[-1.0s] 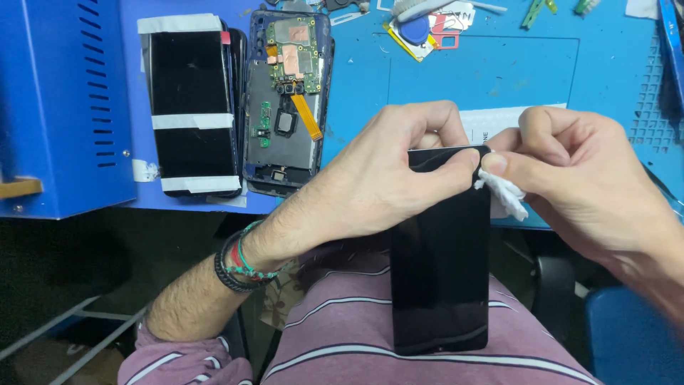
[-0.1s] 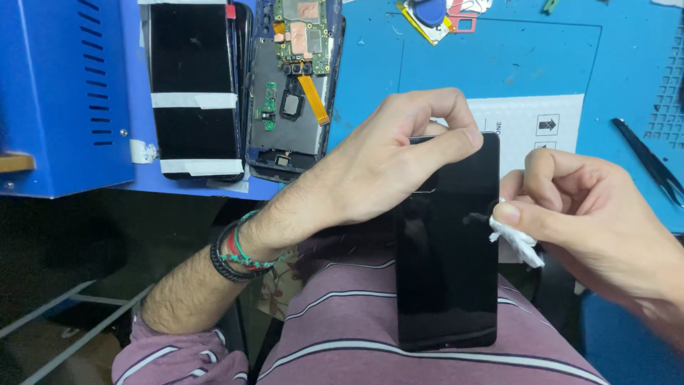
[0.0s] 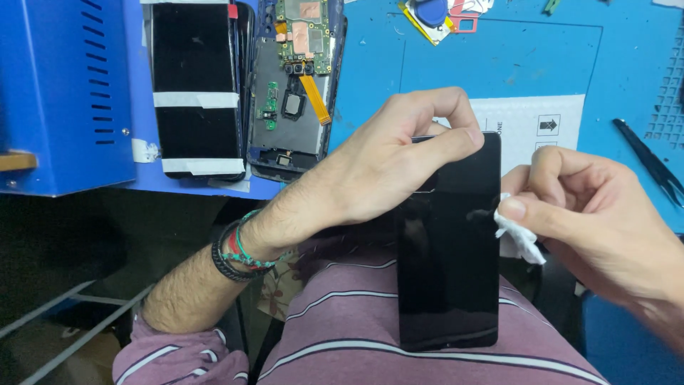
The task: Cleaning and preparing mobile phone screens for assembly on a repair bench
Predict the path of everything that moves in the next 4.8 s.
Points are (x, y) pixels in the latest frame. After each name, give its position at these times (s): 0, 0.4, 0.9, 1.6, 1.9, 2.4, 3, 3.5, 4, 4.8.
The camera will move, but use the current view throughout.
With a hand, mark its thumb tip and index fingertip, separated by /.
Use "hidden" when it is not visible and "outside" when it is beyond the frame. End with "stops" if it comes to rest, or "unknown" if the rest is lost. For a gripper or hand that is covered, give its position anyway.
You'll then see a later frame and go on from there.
black phone screen: (449, 244) (449, 246) (449, 247) (450, 247) (452, 247) (451, 250) (447, 257) (447, 257) (448, 259) (448, 251)
crumpled white cleaning cloth: (518, 235) (528, 158) (508, 171) (506, 175) (505, 181) (515, 223) (499, 182) (493, 187) (491, 203) (503, 244)
left hand: (479, 136)/(462, 156) (469, 135)/(459, 156) (471, 136)/(455, 160) (470, 135)/(452, 161) (470, 134)/(449, 158) (463, 132)/(453, 161) (464, 139)/(458, 167) (465, 136)/(450, 169) (466, 137)/(454, 168) (465, 183)/(453, 195)
right hand: (500, 204)/(557, 213) (523, 120)/(542, 124) (500, 151)/(512, 140) (497, 156)/(523, 145) (495, 162)/(531, 153) (505, 201)/(536, 192) (492, 160)/(513, 145) (485, 163)/(522, 155) (482, 172)/(529, 173) (497, 217)/(539, 209)

